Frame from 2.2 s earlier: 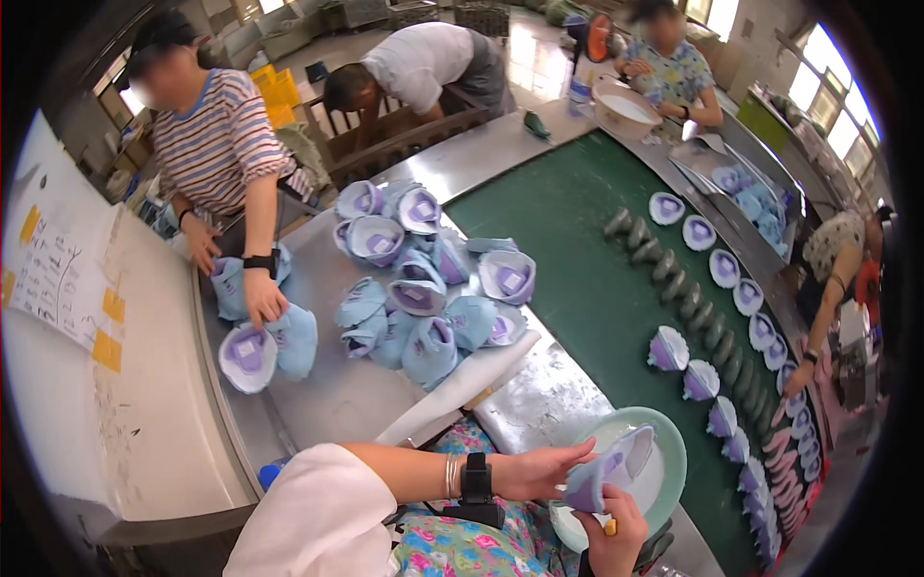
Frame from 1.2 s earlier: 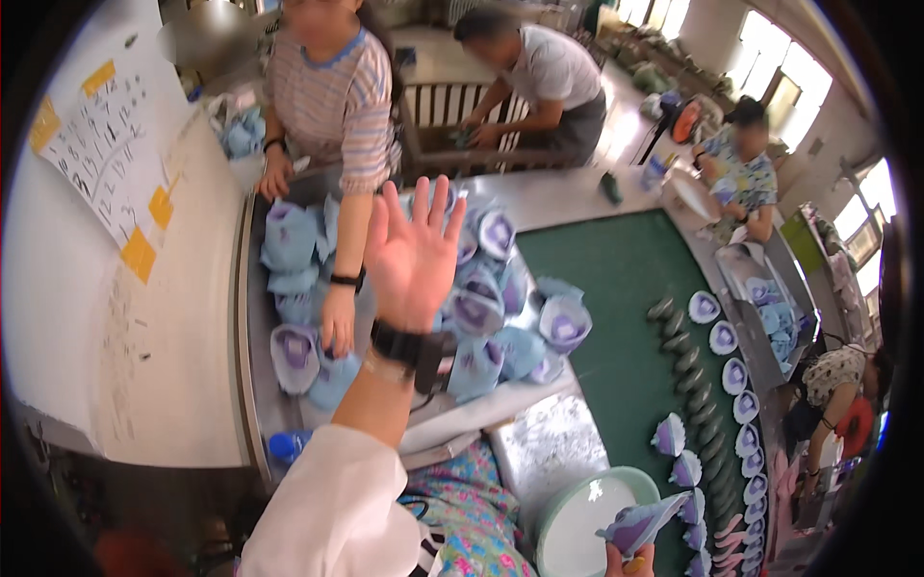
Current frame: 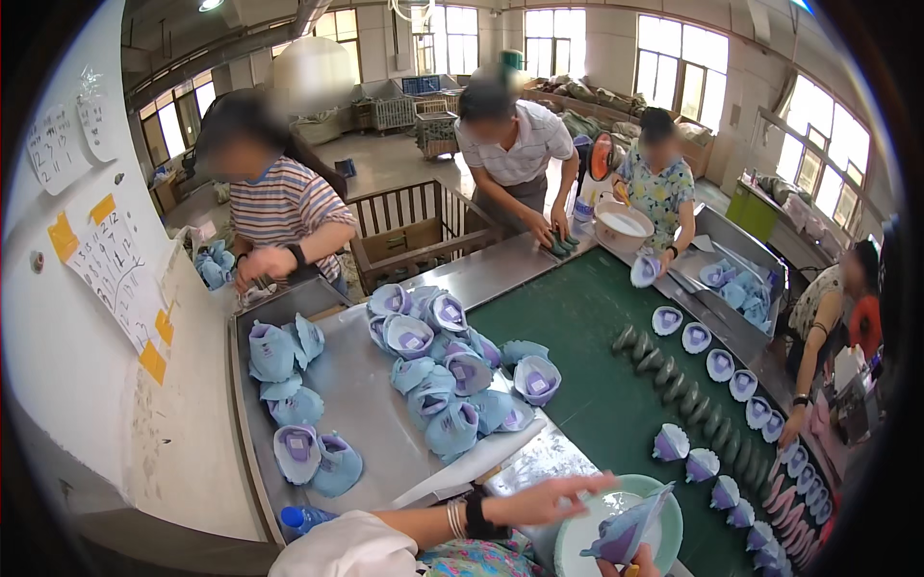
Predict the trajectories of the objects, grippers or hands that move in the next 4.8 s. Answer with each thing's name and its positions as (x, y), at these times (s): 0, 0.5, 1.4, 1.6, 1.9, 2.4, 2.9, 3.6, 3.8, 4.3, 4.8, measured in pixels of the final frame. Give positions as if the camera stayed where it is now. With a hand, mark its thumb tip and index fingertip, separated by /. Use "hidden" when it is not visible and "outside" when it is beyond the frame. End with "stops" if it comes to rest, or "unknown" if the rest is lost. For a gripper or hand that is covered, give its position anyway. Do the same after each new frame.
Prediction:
yellow-handled brush: (631, 570) outside (626, 563) (646, 558) (649, 562) (640, 575) (648, 564) outside (662, 576) (646, 540) (603, 554)
blue and purple shoe upper: (630, 528) (593, 530) (581, 538) (594, 537) (615, 538) (619, 524) (588, 567) (669, 434) stops
blue and purple shoe upper: (537, 379) (537, 379) (537, 379) (537, 379) (537, 379) (537, 379) (537, 379) (537, 379) (537, 379) (605, 452) (613, 513)
left hand: (584, 507)/(614, 474) (572, 539)/(597, 502) (547, 524)/(557, 511) (568, 524)/(577, 512) (588, 529)/(601, 511) (592, 514)/(605, 503) (584, 547)/(590, 559) (632, 443)/(631, 424) (589, 429)/(602, 404) (572, 472)/(581, 459) (570, 527)/(618, 488)
right hand: (607, 561)/(624, 552) (645, 566)/(643, 563) (622, 563)/(628, 561) (638, 558)/(649, 550) (647, 559)/(650, 561) (640, 569)/(641, 575) (640, 562)/(647, 560) (663, 571)/outside (674, 568)/(665, 576) (634, 523)/(648, 514) (578, 554)/(604, 530)

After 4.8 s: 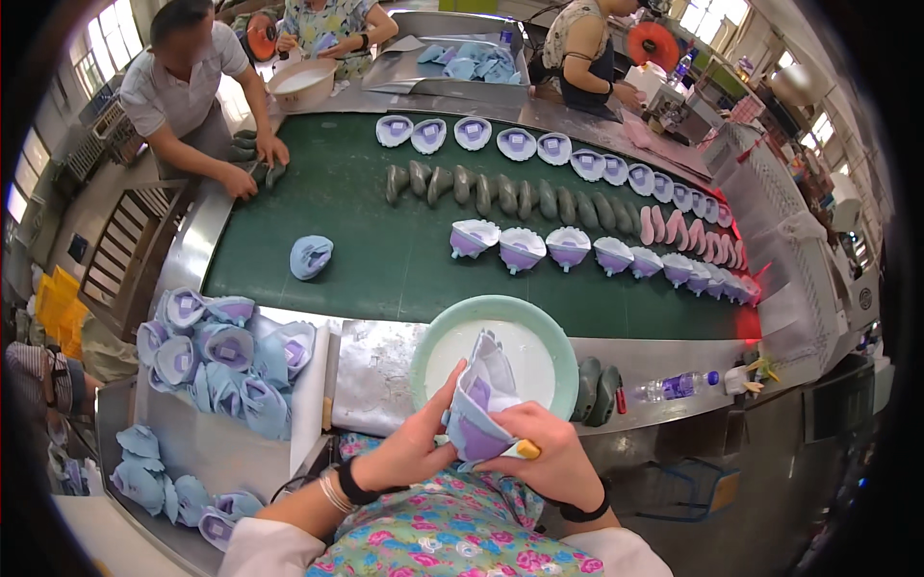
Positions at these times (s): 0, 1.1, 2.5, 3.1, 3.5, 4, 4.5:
yellow-handled brush: (517, 449) (528, 398) (545, 438) (564, 386) (565, 370) (539, 450) (545, 412)
blue and purple shoe upper: (481, 404) (460, 415) (462, 440) (449, 241) stops
blue and purple shoe upper: (310, 255) (310, 255) (310, 255) (310, 255) (367, 232) (514, 386) (397, 498)
left hand: (455, 438)/(462, 366) (425, 416)/(432, 395) (443, 407)/(455, 411) (409, 270)/(398, 241) (376, 274)/(362, 240) (458, 435)/(497, 376) (387, 502)/(406, 482)
right hand: (490, 466)/(491, 425) (520, 407)/(524, 391) (541, 431)/(548, 437) (565, 383)/(563, 383) (548, 361)/(544, 353) (491, 461)/(503, 423) (531, 408)/(536, 406)

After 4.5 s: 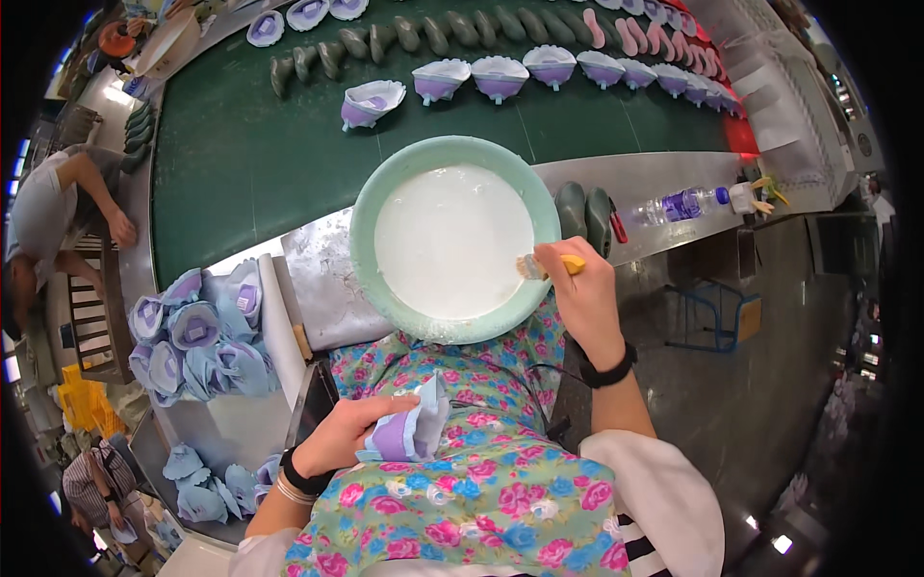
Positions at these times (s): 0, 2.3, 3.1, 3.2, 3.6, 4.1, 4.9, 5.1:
yellow-handled brush: (552, 265) (560, 248) (518, 231) (527, 240) (498, 270) (464, 336) (475, 263) (474, 254)
blue and purple shoe upper: (407, 428) (315, 157) (365, 105) stops
blue and purple shoe upper: (241, 294) (241, 294) (240, 302) (234, 296) (333, 229) (400, 306) (398, 398) (385, 321)
left hand: (402, 430)/(414, 398) (304, 187)/(296, 168) (269, 312)/(253, 302) (244, 295)/(233, 291) (287, 239)/(311, 198) (394, 348)/(401, 272) (372, 395)/(391, 364) (364, 340)/(357, 291)
right hand: (533, 265)/(539, 260) (557, 234)/(563, 245) (512, 198)/(508, 225) (517, 207)/(510, 232) (442, 299)/(445, 234) (440, 368)/(433, 324) (465, 265)/(473, 259) (465, 265)/(470, 251)

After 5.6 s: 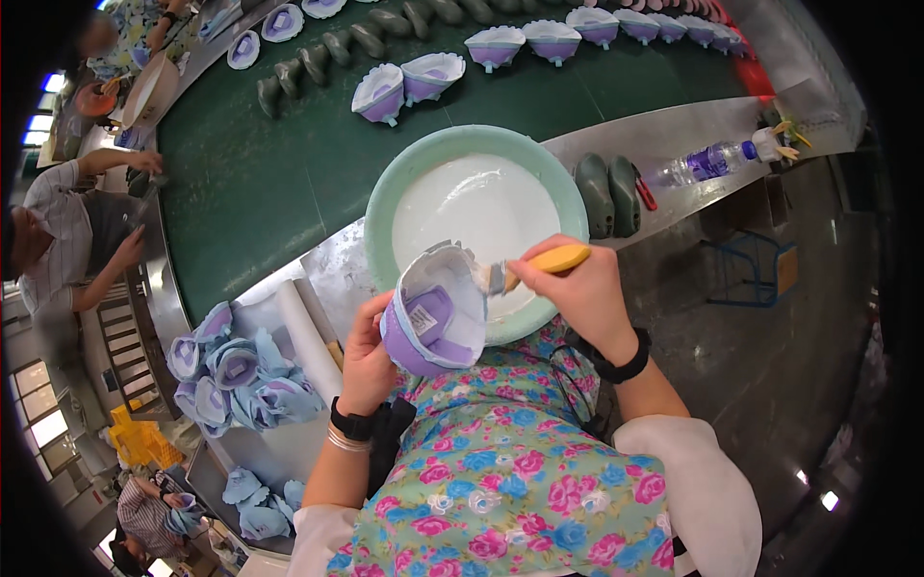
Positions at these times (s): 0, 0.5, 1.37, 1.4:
yellow-handled brush: (528, 267) (530, 271) (564, 286) (575, 271)
blue and purple shoe upper: (435, 310) (429, 309) (389, 277) (364, 241)
left hand: (406, 333)/(395, 293) (396, 320)/(386, 287) (374, 281)/(384, 264) (354, 260)/(358, 238)
right hand: (519, 268)/(527, 264) (517, 281)/(526, 273) (547, 262)/(557, 267) (563, 250)/(571, 257)

